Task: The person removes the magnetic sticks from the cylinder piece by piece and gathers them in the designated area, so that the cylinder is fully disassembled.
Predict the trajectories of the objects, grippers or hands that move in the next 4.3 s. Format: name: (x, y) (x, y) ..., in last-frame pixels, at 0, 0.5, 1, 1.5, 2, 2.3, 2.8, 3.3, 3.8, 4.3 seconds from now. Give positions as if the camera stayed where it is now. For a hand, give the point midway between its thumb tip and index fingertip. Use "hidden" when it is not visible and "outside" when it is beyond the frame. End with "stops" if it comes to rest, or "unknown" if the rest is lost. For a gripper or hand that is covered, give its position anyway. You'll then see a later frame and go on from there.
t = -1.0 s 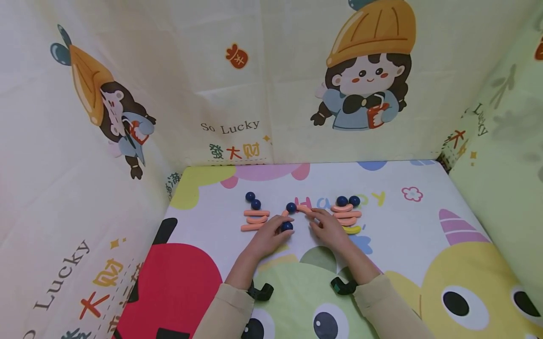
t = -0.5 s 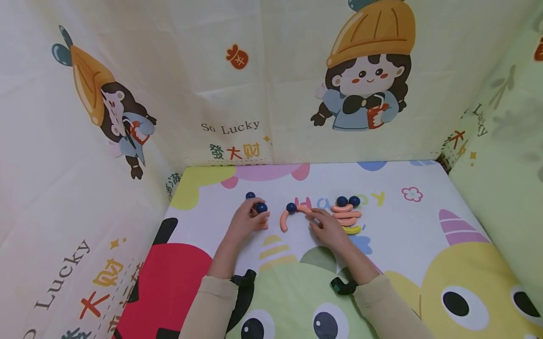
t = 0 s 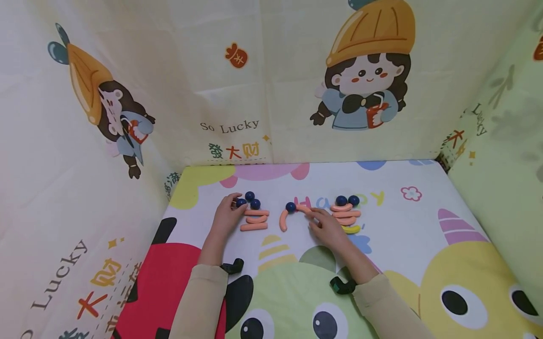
curved pink magnetic stick: (304, 208) (304, 208) (304, 208) (304, 208) (305, 210) (306, 212) (306, 213) (309, 215) (343, 204) (371, 208)
left hand: (242, 200) (245, 202) (244, 201) (273, 208) (295, 215) stops
right hand: (307, 219) (307, 219) (307, 220) (307, 220) (308, 220) (308, 215) (308, 218) (312, 216) (346, 206) (375, 210)

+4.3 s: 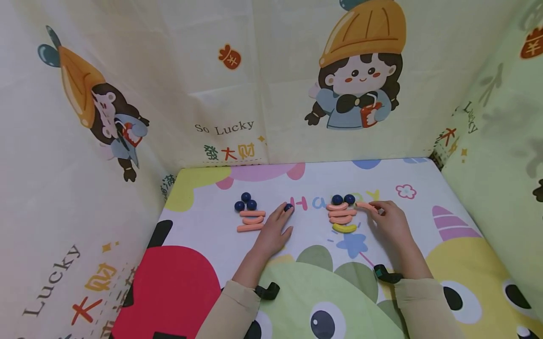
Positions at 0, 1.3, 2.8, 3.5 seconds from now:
dark blue magnetic ball: (288, 208) (288, 208) (299, 209) (300, 209)
right hand: (370, 208) (323, 208) (296, 208) (297, 208)

